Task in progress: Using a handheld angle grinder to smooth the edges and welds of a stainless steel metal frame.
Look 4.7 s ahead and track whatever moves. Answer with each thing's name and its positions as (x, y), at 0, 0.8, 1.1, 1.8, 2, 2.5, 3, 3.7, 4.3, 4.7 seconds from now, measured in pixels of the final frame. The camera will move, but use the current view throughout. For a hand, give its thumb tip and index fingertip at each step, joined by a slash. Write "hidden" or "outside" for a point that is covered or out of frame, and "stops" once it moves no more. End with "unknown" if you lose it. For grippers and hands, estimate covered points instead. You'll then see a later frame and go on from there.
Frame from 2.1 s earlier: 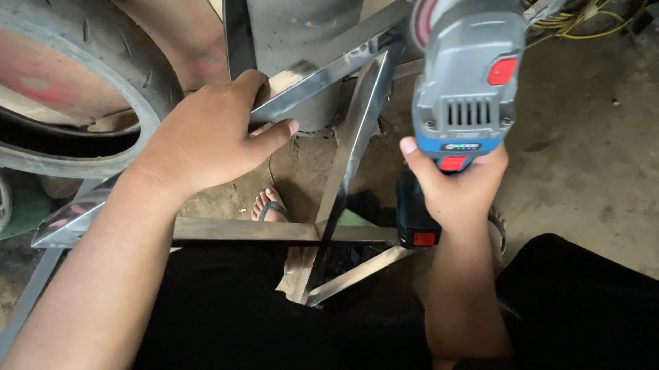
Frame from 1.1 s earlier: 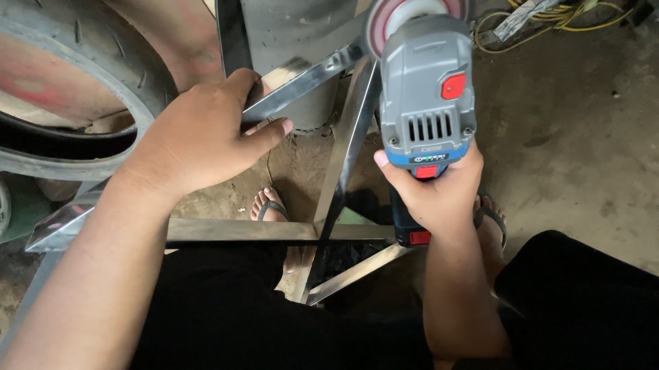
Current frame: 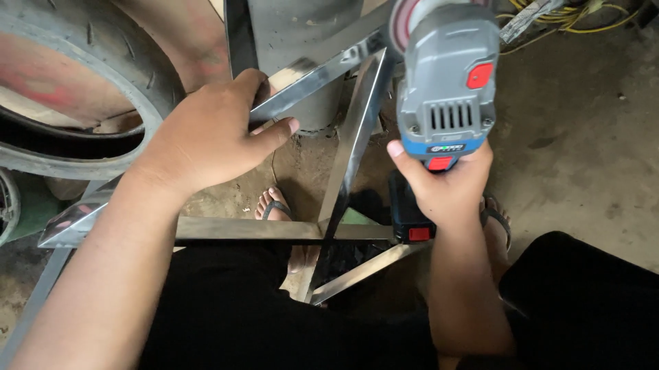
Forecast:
blue and gray cordless angle grinder: (448, 105) (455, 99) (460, 103) (444, 108) (443, 107) (421, 119) (422, 118) (478, 95) (464, 100) (430, 113)
right hand: (397, 142)/(420, 139) (403, 140)/(423, 134) (407, 143)/(429, 139) (395, 146)/(418, 148) (395, 145)/(420, 146) (379, 160)/(405, 155) (381, 158)/(407, 153) (421, 132)/(440, 147) (410, 138)/(435, 135) (386, 152)/(415, 142)

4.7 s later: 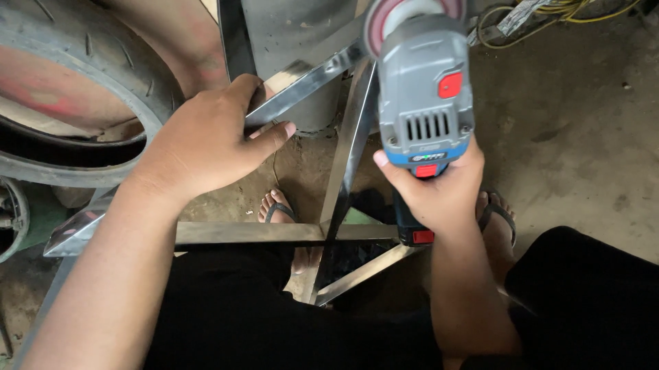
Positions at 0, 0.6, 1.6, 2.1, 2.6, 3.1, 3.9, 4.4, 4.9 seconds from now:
blue and gray cordless angle grinder: (425, 112) (432, 108) (415, 117) (396, 126) (436, 105) (415, 116) (398, 123) (432, 111) (386, 137)
right hand: (383, 153)/(411, 142) (386, 150)/(416, 144) (375, 158)/(402, 149) (360, 172)/(394, 153) (390, 148)/(421, 135) (377, 162)/(411, 141) (363, 171)/(390, 158) (387, 152)/(417, 141) (354, 178)/(388, 151)

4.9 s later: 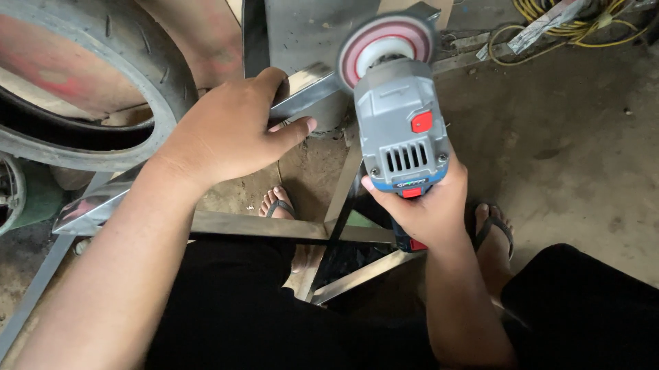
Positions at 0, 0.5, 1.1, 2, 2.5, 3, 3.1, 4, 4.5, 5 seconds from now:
blue and gray cordless angle grinder: (403, 141) (447, 122) (428, 130) (420, 135) (413, 137) (415, 135) (402, 140) (406, 138) (437, 122) (445, 115)
right hand: (367, 179)/(403, 155) (398, 157)/(423, 151) (385, 166)/(413, 167) (380, 170)/(409, 160) (372, 173)/(399, 169) (372, 172)/(398, 166) (365, 177)/(399, 161) (368, 177)/(402, 156) (391, 162)/(410, 153) (398, 155)/(427, 145)

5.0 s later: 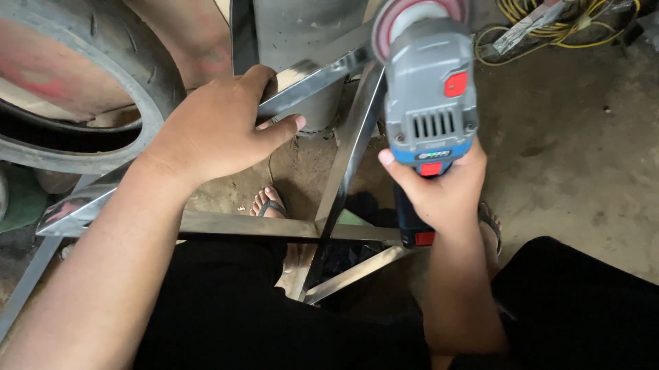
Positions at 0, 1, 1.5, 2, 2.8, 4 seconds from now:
blue and gray cordless angle grinder: (432, 111) (464, 101) (432, 112) (435, 115) (433, 117) (410, 127)
left hand: (297, 121)/(271, 96) (296, 120)/(274, 102) (299, 119)/(270, 101) (299, 121)/(272, 101) (300, 121)/(271, 102) (303, 121)/(285, 63)
right hand: (388, 152)/(415, 142) (414, 137)/(443, 128) (389, 151)/(424, 136) (389, 152)/(412, 151) (387, 154)/(409, 153) (371, 174)/(391, 166)

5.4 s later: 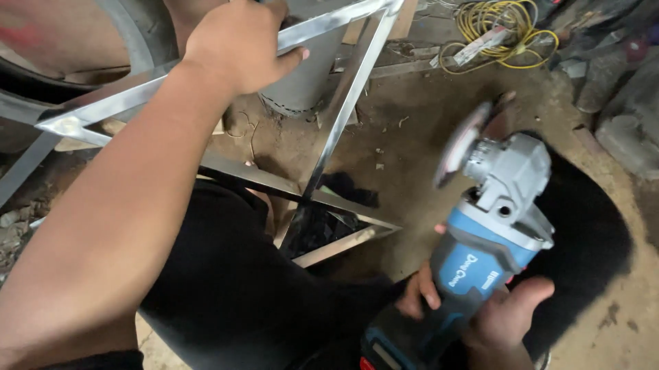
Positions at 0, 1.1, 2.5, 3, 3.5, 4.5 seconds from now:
blue and gray cordless angle grinder: (489, 231) (490, 184) (467, 159) (455, 163) (452, 158) (469, 145)
stainless steel tube frame: (307, 193) (319, 221) (327, 224) (328, 223) (329, 224) (325, 228)
left hand: (303, 51)/(274, 32) (374, 143)/(313, 64) (372, 171)/(310, 75) (369, 169)/(311, 80) (360, 161)/(315, 78) (351, 148)/(308, 84)
right hand: (549, 294)/(440, 228) (511, 238)/(443, 184) (482, 209)/(417, 197) (467, 215)/(449, 161) (465, 210)/(413, 189) (477, 198)/(419, 182)

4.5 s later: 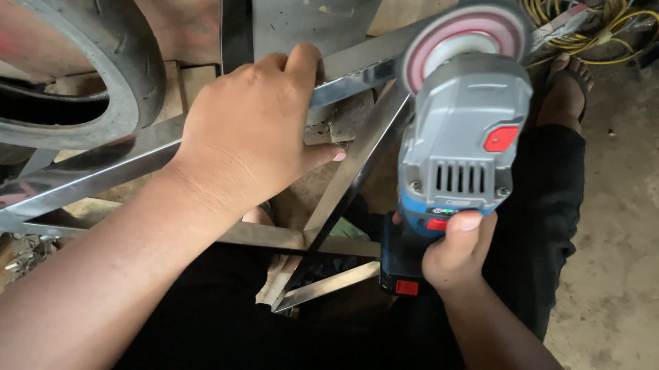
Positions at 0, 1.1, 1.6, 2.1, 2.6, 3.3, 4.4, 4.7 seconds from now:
blue and gray cordless angle grinder: (458, 160) (475, 161) (463, 162) (467, 163) (477, 159) (469, 160) (445, 164) (461, 158)
left hand: (339, 158)/(295, 92) (346, 148)/(299, 87) (346, 147)/(297, 86) (348, 148)/(298, 87) (346, 147)/(297, 88) (337, 149)/(296, 87) stops
right hand: (465, 216)/(407, 195) (483, 215)/(426, 186) (477, 215)/(416, 191) (488, 216)/(418, 194) (491, 207)/(421, 195) (482, 213)/(414, 197) (457, 217)/(402, 203) (470, 208)/(409, 198)

